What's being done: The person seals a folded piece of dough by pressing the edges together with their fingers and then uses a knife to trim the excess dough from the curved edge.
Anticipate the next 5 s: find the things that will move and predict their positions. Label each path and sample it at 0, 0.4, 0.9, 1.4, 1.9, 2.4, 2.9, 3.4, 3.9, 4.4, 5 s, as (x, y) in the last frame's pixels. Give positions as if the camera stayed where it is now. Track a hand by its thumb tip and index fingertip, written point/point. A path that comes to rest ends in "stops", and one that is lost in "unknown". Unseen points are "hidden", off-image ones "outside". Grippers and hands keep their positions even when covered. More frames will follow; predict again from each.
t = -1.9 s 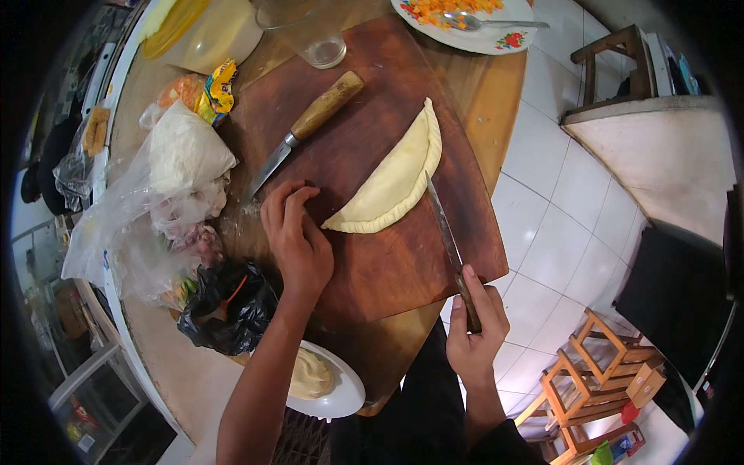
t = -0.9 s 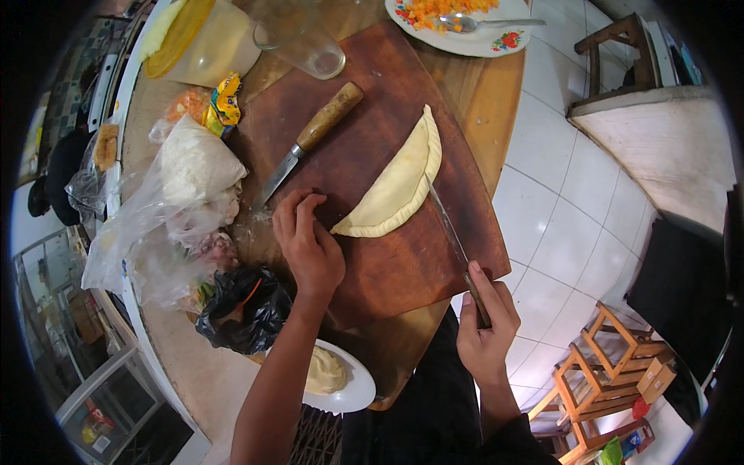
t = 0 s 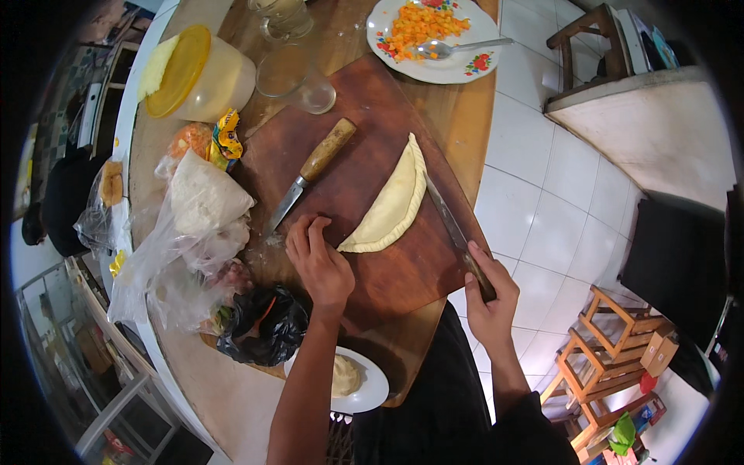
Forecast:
wide-bladed knife with dark wooden handle: (460, 242) (475, 198) (481, 179) (481, 171) (477, 177) (483, 179) (482, 198) (481, 200) (482, 181) (473, 214) (472, 230)
right hand: (475, 277)/(474, 244) (492, 234)/(488, 198) (511, 211)/(492, 172) (511, 209)/(494, 169) (512, 210)/(492, 174) (512, 213)/(497, 175) (510, 232)/(495, 197) (508, 232)/(494, 197) (506, 218)/(492, 182) (499, 250)/(489, 215) (492, 263)/(486, 231)

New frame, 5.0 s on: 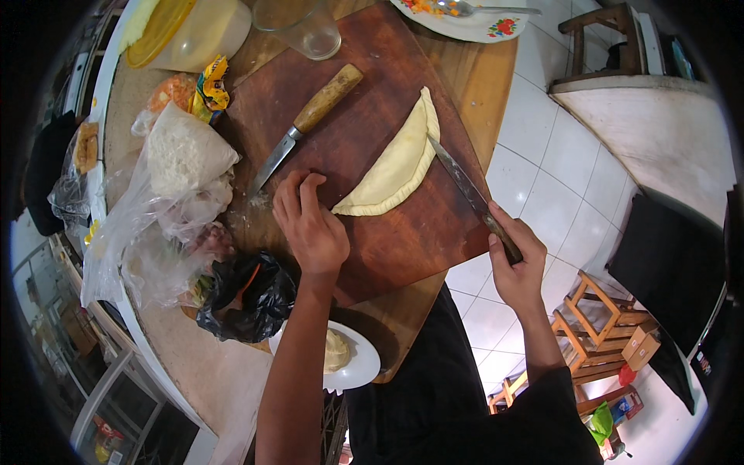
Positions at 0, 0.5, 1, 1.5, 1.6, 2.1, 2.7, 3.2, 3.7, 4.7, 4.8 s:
wide-bladed knife with dark wooden handle: (477, 200) (480, 203) (471, 215) (468, 218) (469, 218) (459, 231) (456, 241) (446, 247) (435, 256) (414, 260) (406, 261)
right hand: (495, 237)/(492, 202) (495, 244)/(494, 210) (489, 253)/(486, 219) (487, 256)/(485, 222) (487, 258)/(486, 225) (477, 268)/(477, 236) (471, 280)/(470, 249) (464, 285)/(463, 255) (452, 292)/(451, 264) (428, 299)/(424, 272) (423, 298)/(418, 270)

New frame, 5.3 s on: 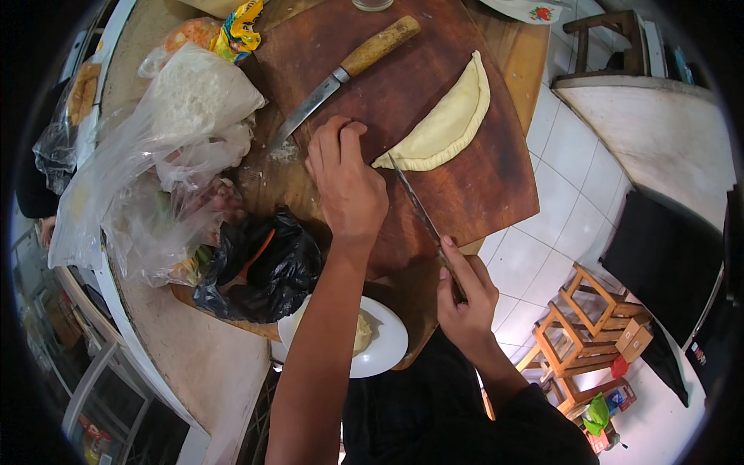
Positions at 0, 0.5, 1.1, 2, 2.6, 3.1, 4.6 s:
wide-bladed knife with dark wooden handle: (429, 227) (421, 227) (426, 224) (438, 220) (458, 223) (461, 227) (507, 176)
left hand: (357, 163)/(363, 128) (360, 162)/(365, 128) (359, 163)/(364, 129) (353, 164)/(364, 129) (351, 166)/(363, 130) (350, 166)/(356, 131) (342, 169)/(349, 137)
right hand: (445, 272)/(444, 235) (436, 272)/(434, 232) (441, 272)/(439, 234) (450, 266)/(451, 231) (467, 270)/(473, 237) (470, 269)/(475, 238) (515, 221)/(520, 185)

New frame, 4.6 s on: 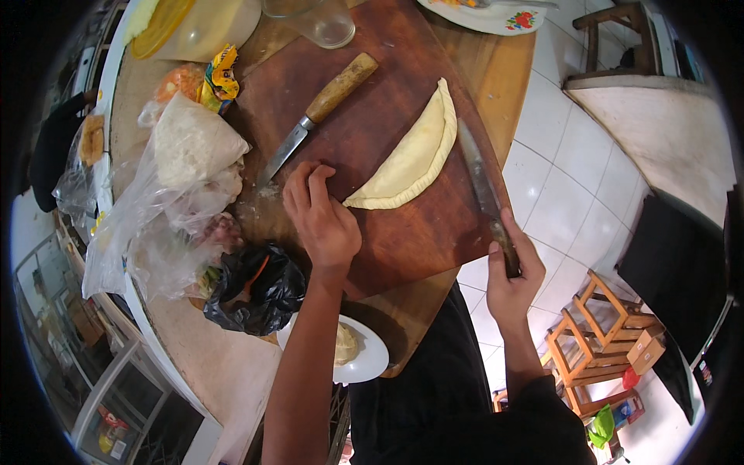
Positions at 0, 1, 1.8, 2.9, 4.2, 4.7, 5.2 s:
wide-bladed knife with dark wooden handle: (488, 200) (499, 148) (500, 127) (484, 167) (478, 216) (470, 228) (447, 239)
right hand: (497, 245)/(501, 210) (518, 190)/(513, 151) (531, 169)/(515, 127) (502, 212)/(502, 172) (477, 265)/(487, 231) (466, 276)/(479, 243) (445, 284)/(456, 251)

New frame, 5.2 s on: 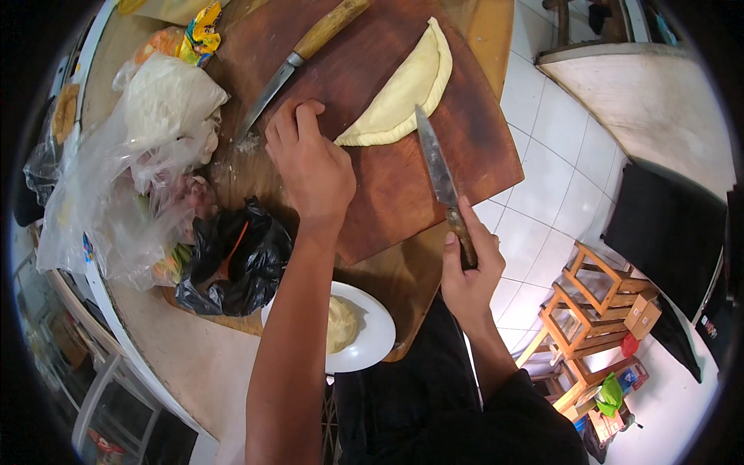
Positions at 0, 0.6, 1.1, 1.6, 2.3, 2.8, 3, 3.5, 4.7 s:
wide-bladed knife with dark wooden handle: (446, 189) (438, 199) (422, 201) (400, 198) (530, 185) (431, 182) (401, 191) (457, 114) (350, 65)
left hand: (315, 142)/(320, 108) (326, 134)/(325, 103) (326, 133)/(330, 102) (331, 134)/(332, 101) (342, 141)/(339, 107) (314, 166)/(298, 136) (323, 163)/(306, 133) (325, 159)/(310, 131) (331, 155)/(306, 133)
right hand: (448, 241)/(458, 200) (445, 251)/(453, 212) (438, 251)/(437, 212) (426, 246)/(422, 206) (516, 228)/(523, 210) (461, 224)/(454, 191) (440, 233)/(424, 192) (486, 160)/(483, 141) (411, 37)/(396, 32)

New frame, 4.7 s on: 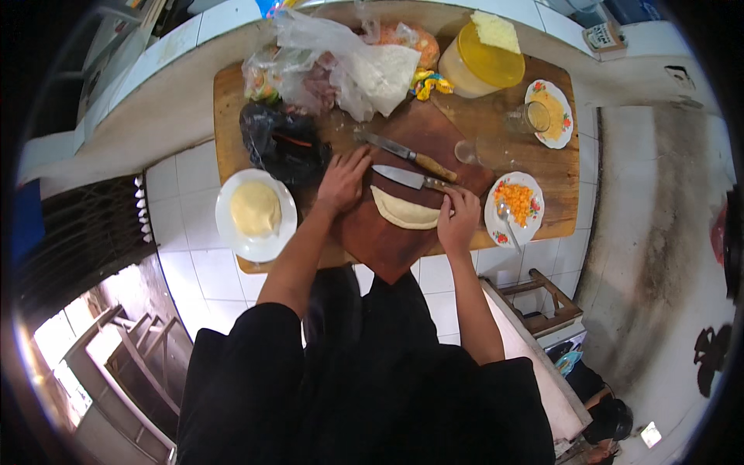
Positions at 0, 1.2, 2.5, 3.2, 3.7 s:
left hand: (358, 175)/(369, 156) (461, 284)/(468, 257) (303, 197)/(276, 166) (301, 212)/(276, 174) (306, 207)/(284, 170)
right hand: (444, 201)/(445, 192) (479, 238)/(455, 227) (390, 245)/(381, 242) (379, 246)/(375, 241) (382, 249)/(375, 262)

